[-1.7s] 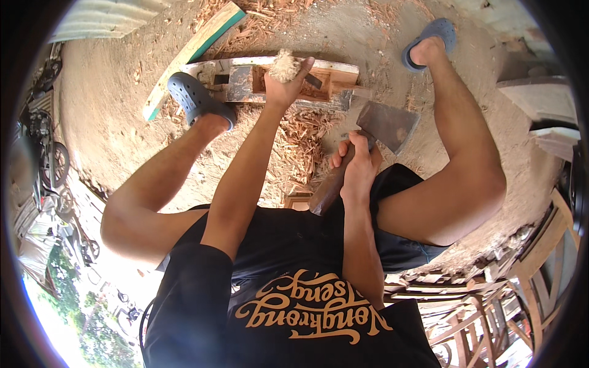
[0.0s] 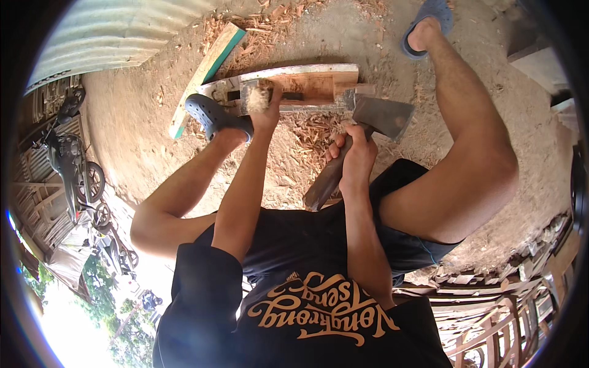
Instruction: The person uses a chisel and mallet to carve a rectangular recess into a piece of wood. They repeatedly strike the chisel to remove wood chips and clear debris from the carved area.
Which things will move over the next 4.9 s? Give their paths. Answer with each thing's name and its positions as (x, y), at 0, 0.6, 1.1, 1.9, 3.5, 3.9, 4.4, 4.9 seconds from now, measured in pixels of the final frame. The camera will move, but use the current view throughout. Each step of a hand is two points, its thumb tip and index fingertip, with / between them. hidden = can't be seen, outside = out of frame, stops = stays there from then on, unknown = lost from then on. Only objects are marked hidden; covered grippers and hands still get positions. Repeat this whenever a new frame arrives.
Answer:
chisel with frayed wooden handle: (273, 95) (280, 92) (292, 84) (302, 81) (300, 85) (302, 91) (265, 82) (350, 100)
hatchet with dark wooden handle: (361, 139) (354, 134) (350, 134) hidden (350, 136) (347, 133) (350, 134) (367, 137)
left hand: (282, 88)/(277, 88) (286, 79)/(277, 79) (300, 75)/(296, 80) (315, 89)/(315, 77) (308, 92)/(306, 82) (316, 94)/(314, 87) (281, 84)/(277, 78) (355, 100)/(348, 90)

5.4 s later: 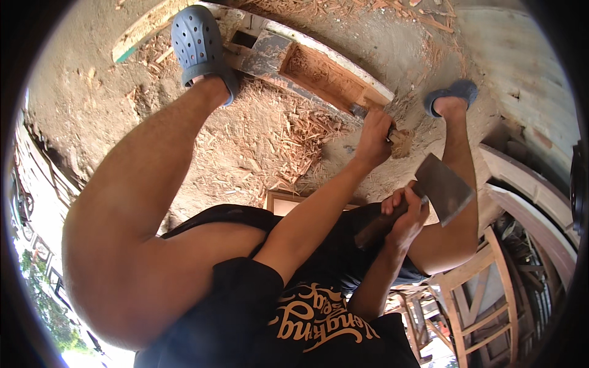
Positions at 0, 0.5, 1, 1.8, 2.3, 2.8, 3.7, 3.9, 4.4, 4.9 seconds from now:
chisel with frayed wooden handle: (380, 128) (380, 126) (382, 125) (381, 122) (401, 134) (387, 117) (389, 117) (390, 116) (397, 116) (395, 117)
hatchet with dark wooden handle: (414, 199) (405, 195) (401, 186) (409, 188) (410, 198) (404, 190) (418, 179) (411, 173) (415, 177) (417, 175)
left hand: (394, 132)/(392, 127) (404, 133)/(391, 127) (395, 129)/(390, 126) (392, 131)/(393, 128) (406, 136)/(405, 134) (400, 124)/(400, 120) (399, 124)/(399, 120) (400, 124)/(399, 120) (402, 128)/(399, 124) (404, 124)/(402, 121)
right hand: (414, 188)/(409, 183) (409, 176)/(396, 188) (402, 172)/(396, 179) (397, 171)/(396, 174) (396, 184)/(398, 186) (393, 175)/(394, 178) (419, 159)/(410, 168) (414, 158)/(408, 166) (398, 158)/(397, 164) unknown

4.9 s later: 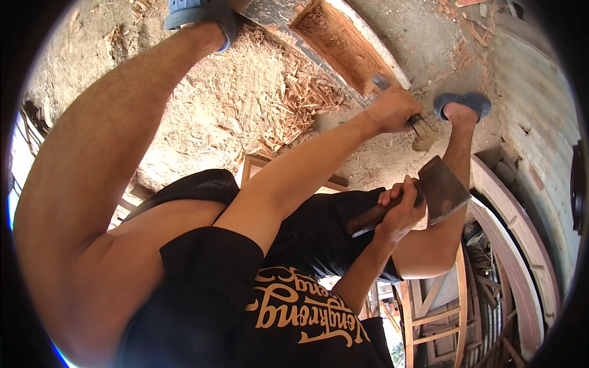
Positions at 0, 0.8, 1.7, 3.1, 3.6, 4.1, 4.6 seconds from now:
chisel with frayed wooden handle: (406, 110) (403, 108) (403, 110) (400, 106) (403, 111) (393, 104) outside
hatchet with dark wooden handle: (417, 183) (419, 179) (435, 203) (404, 179) (392, 199) (358, 170) (351, 164)
left hand: (413, 121)/(413, 117) (411, 121)/(411, 116) (409, 122)/(409, 118) (404, 116)/(404, 113) (409, 120)/(414, 116) (393, 113)/(406, 106) (347, 1)/outside

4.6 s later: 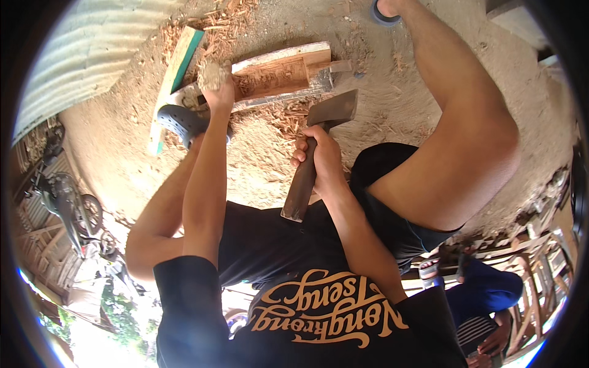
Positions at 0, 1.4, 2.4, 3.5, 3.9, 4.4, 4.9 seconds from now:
chisel with frayed wooden handle: (215, 78) (225, 88) (264, 88) (324, 82) (330, 72) (337, 73) (333, 69)
hatchet with dark wooden handle: (316, 139) (320, 135) (312, 135) (344, 134) (380, 143) (372, 126) (365, 120)
left hand: (230, 65)/(226, 63) (233, 72)/(238, 76) (282, 77)/(275, 82) (329, 74)/(320, 71) (329, 63)/(323, 65) (335, 79)/(332, 67) (331, 79)/(326, 64)
right hand: (305, 129)/(307, 137) (311, 124)/(312, 132) (303, 126)/(304, 133) (337, 123)/(337, 128) (362, 127)/(363, 120) (359, 121)/(362, 112) (348, 117)/(353, 106)

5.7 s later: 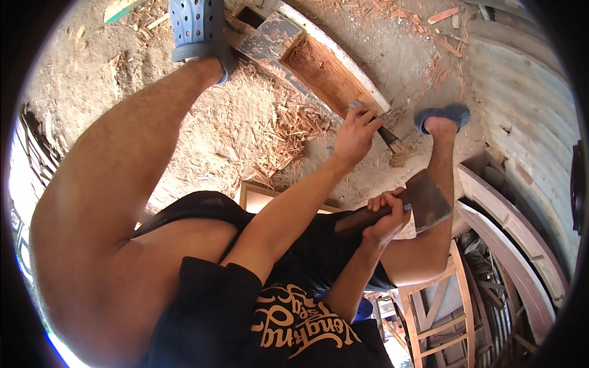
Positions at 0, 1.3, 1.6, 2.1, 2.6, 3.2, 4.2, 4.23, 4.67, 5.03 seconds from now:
chisel with frayed wooden handle: (381, 130) (383, 134) (379, 132) (382, 135) (382, 134) (383, 134) (370, 134) (367, 134) (376, 131) (380, 132)
hatchet with dark wooden handle: (399, 208) (401, 202) (394, 193) (390, 199) (396, 194) (404, 200) (392, 193) (393, 199) (390, 193) (393, 205)
left hand: (369, 131)/(381, 123) (392, 148)/(395, 141) (390, 148)/(392, 143) (393, 149)/(395, 145) (391, 149)/(393, 142) (392, 147)/(391, 139) (384, 151)/(385, 146) (382, 148)/(383, 144) (385, 144)/(385, 141) (392, 146)/(392, 141)
right hand: (389, 195)/(394, 191) (392, 190)/(398, 186) (383, 183)/(388, 180) (377, 192)/(381, 187) (393, 189)/(396, 184) (395, 181)/(397, 180) (383, 188)/(388, 186) (386, 186)/(391, 185) (375, 184)/(379, 182) (379, 195)/(385, 190)

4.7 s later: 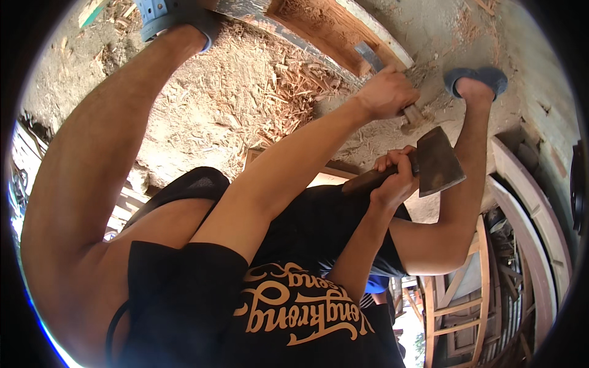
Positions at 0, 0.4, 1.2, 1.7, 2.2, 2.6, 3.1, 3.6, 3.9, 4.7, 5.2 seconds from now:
chisel with frayed wooden handle: (396, 89) (400, 91) (399, 93) (402, 91) (402, 93) (403, 92) (403, 92) (404, 89) (404, 89) (381, 86) (406, 93)
hatchet with dark wooden handle: (410, 167) (413, 183) (421, 162) (433, 190) (425, 189) (435, 196) (428, 181) (435, 182) (440, 182) (415, 167) (406, 182)
left hand: (407, 105)/(407, 101) (416, 108)/(415, 102) (411, 109)/(412, 103) (411, 107)/(415, 102) (415, 111)/(415, 103) (416, 110)/(416, 102) (414, 111)/(414, 103) (415, 110)/(414, 102) (414, 108)/(414, 101) (398, 106)/(400, 103) (418, 111)/(417, 104)
right hand: (392, 154)/(398, 152) (396, 170)/(405, 164) (414, 157)/(419, 154) (418, 164)/(426, 162) (413, 173)/(417, 168) (424, 183)/(431, 177) (417, 160)/(421, 157) (426, 162)/(429, 157) (427, 157)/(431, 155) (405, 159)/(411, 154) (389, 174)/(396, 166)

